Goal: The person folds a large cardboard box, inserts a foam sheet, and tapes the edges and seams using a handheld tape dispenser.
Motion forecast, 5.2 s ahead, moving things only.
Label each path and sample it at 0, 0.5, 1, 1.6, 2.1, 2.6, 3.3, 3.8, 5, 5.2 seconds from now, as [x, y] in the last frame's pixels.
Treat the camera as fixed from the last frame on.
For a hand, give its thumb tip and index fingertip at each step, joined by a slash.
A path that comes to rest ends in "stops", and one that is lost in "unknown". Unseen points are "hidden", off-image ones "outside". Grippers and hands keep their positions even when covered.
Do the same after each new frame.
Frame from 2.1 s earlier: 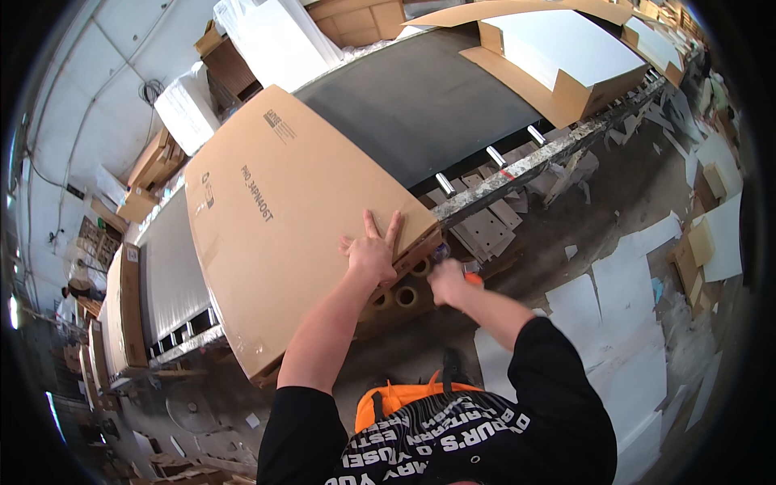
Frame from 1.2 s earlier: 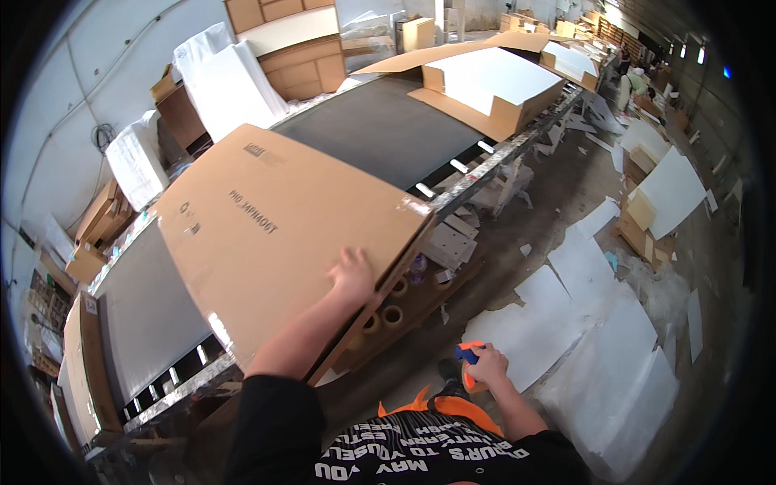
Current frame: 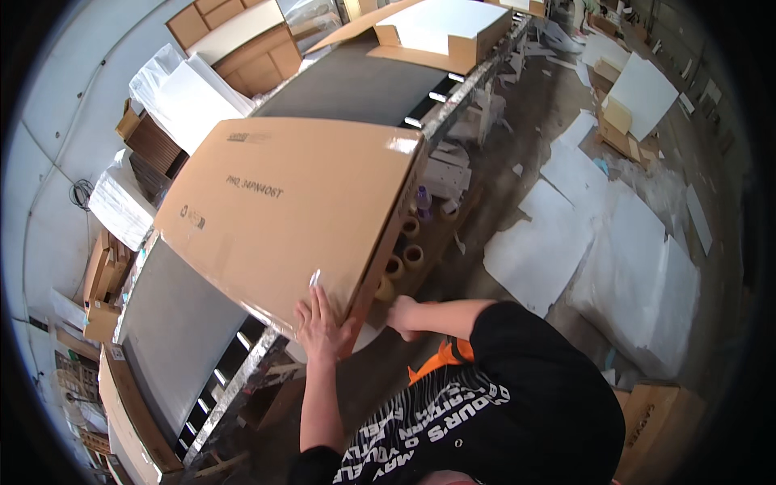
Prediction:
large printed cardboard box: [291, 218] [299, 211] [307, 191] [284, 213] [273, 259] [287, 270] [295, 292] [307, 302] [280, 247] [272, 238]
orange and blue tape dispenser: [398, 186] [448, 143] [401, 287] [370, 321] [330, 406] [274, 379] [277, 393] [333, 364] [469, 357] [463, 324]
left hand: [355, 319]/[320, 284] [345, 340]/[313, 317] [357, 284]/[332, 256] [398, 209]/[405, 202] [336, 355]/[340, 345] [314, 376]/[331, 365] [306, 392]/[319, 347] [304, 372]/[309, 325] [365, 286]/[387, 259] [378, 228]/[394, 197]
right hand: [409, 327]/[397, 320] [455, 134]/[445, 132] [423, 242]/[409, 224] [380, 303]/[385, 272] [326, 425]/[333, 392] [278, 402]/[278, 390] [291, 414]/[294, 388] [346, 397]/[346, 370] [483, 362]/[496, 337] [475, 324]/[483, 297]

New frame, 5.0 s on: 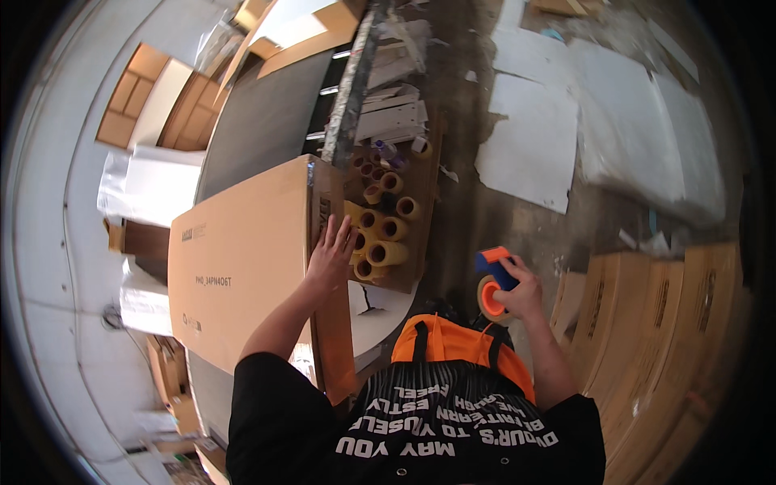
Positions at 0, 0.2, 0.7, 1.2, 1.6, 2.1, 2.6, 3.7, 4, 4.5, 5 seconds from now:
large printed cardboard box: [255, 273] [247, 269] [247, 247] [243, 216] [239, 224] [242, 228] [224, 262] [238, 318] [229, 295] [237, 295] [235, 299]
orange and blue tape dispenser: [495, 287] [460, 248] [391, 179] [349, 154] [347, 159] [337, 191] [337, 186] [201, 263] stops
left hand: [350, 268]/[356, 232] [336, 208]/[333, 172] [335, 211]/[294, 186] [336, 194]/[297, 188] [331, 207]/[306, 196] [329, 210]/[304, 199] [309, 199]/[273, 201] [328, 440]/[331, 422] [361, 248]/[351, 244] [271, 389]/[281, 410] [270, 440]/[275, 436]
right hand: [499, 292]/[503, 258] [470, 256]/[467, 223] [404, 186]/[387, 172] [378, 198]/[356, 212] [380, 194]/[361, 207] [379, 234]/[364, 250] [372, 196]/[343, 202] [290, 226]/[276, 227] [222, 204]/[210, 196] [211, 310]/[200, 291] [293, 236]/[284, 227]

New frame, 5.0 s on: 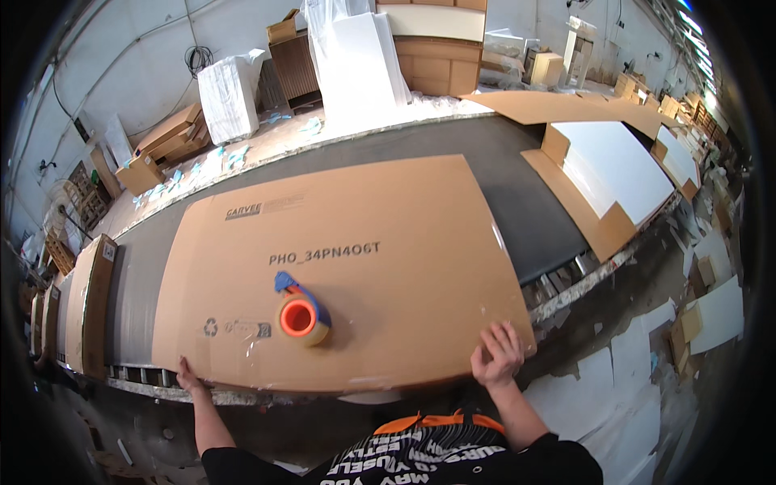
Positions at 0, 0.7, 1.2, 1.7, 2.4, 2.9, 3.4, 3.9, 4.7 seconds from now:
large printed cardboard box: [342, 276] [343, 280] [356, 282] [357, 271] [396, 337] [383, 336] [392, 335] [388, 331] [351, 318]
orange and blue tape dispenser: [301, 313] [301, 313] [301, 313] [301, 313] [301, 313] [301, 313] [301, 313] [301, 313] [434, 299]
left hand: [183, 356]/[189, 353] [428, 467]/[404, 449] [209, 321]/[191, 311] [208, 268]/[205, 275] [251, 406]/[245, 404] [279, 425]/[249, 416] [385, 424]/[391, 390] [426, 414]/[429, 373] [426, 414]/[428, 378]
right hand: [482, 352]/[486, 336] [455, 166]/[452, 158] [444, 297]/[467, 276] [412, 346]/[454, 337] [486, 313]/[514, 276] [487, 381]/[485, 370] [521, 406]/[503, 401] [517, 372]/[539, 346] [437, 287]/[442, 261]

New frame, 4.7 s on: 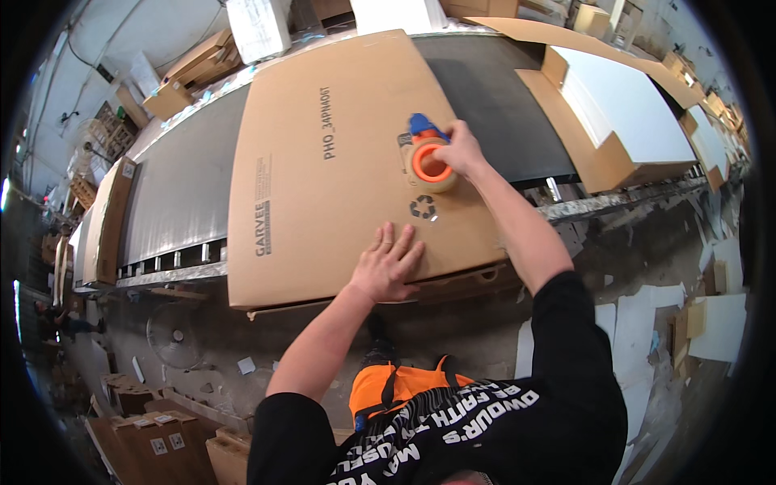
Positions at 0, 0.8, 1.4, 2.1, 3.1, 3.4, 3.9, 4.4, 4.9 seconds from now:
large printed cardboard box: [352, 170] [373, 178] [364, 176] [320, 193] [298, 190] [283, 202] [269, 210] [296, 208] [304, 200]
orange and blue tape dispenser: [430, 155] [487, 301] [453, 342] [286, 273] [273, 255] [258, 259] [257, 346] [317, 361] [486, 278]
left hand: [414, 287]/[419, 243] [410, 281]/[415, 238] [407, 283]/[409, 239] [263, 299]/[253, 251] [250, 304]/[256, 260] [250, 300]/[236, 261] [242, 299]/[230, 264] [236, 297]/[234, 264] [382, 299]/[380, 241]
right hand: [437, 151]/[446, 132] [483, 313]/[488, 302] [442, 354]/[452, 334] [277, 292]/[283, 263] [259, 270]/[272, 243] [243, 272]/[253, 245] [242, 343]/[257, 338] [313, 357]/[316, 342] [493, 278]/[490, 252]

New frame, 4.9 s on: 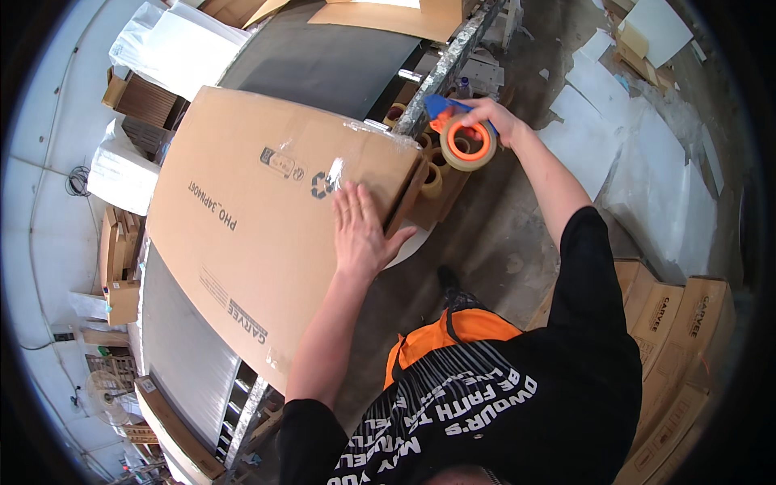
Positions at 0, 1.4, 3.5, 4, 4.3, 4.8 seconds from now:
large printed cardboard box: [273, 218] [251, 267] [272, 348] [256, 312] [252, 300] [255, 263]
orange and blue tape dispenser: [462, 133] [319, 382] [304, 398] [272, 422] [365, 401] [436, 299]
left hand: [408, 226]/[359, 187] [341, 316]/[341, 302] [280, 395]/[288, 395] [276, 400]/[284, 398] [308, 372]/[322, 357] [360, 266]/[350, 223]
right hand: [465, 123]/[443, 113] [322, 387]/[331, 358] [305, 405]/[308, 382] [279, 425]/[268, 418] [368, 416]/[364, 399] [441, 304]/[436, 275]

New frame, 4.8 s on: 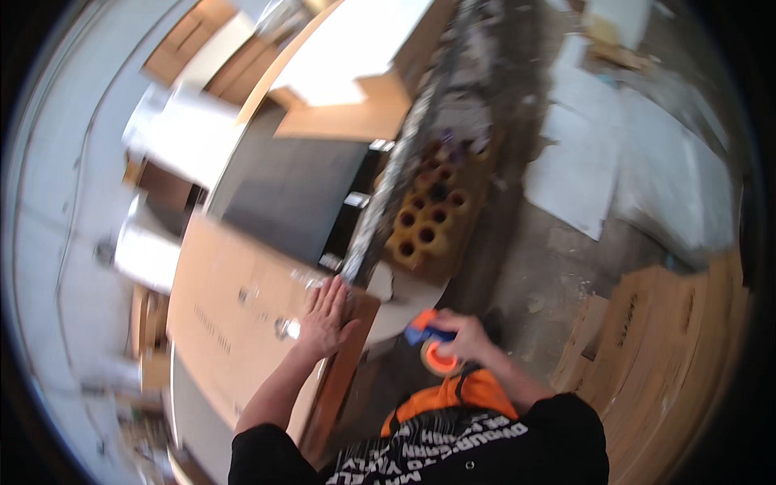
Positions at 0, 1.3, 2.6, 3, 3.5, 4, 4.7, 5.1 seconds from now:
large printed cardboard box: [261, 325] [255, 322] [244, 338] [222, 328] [208, 323] [204, 306] stops
orange and blue tape dispenser: [435, 344] [400, 280] [338, 333] [281, 322] [399, 295] [545, 159] [510, 40] [450, 6]
left hand: [357, 322]/[342, 284] [366, 320]/[347, 301] [291, 419]/[287, 418] [249, 398]/[248, 399] [281, 336]/[265, 337] [446, 117]/[431, 97] [414, 75]/[396, 65] [411, 98]/[386, 80]
right hand: [441, 348]/[433, 321] [402, 274]/[377, 266] [346, 334]/[328, 305] [282, 324]/[277, 302] [409, 299]/[403, 270] [556, 165]/[552, 147] [513, 35]/[520, 39] [449, 3]/[460, 7]

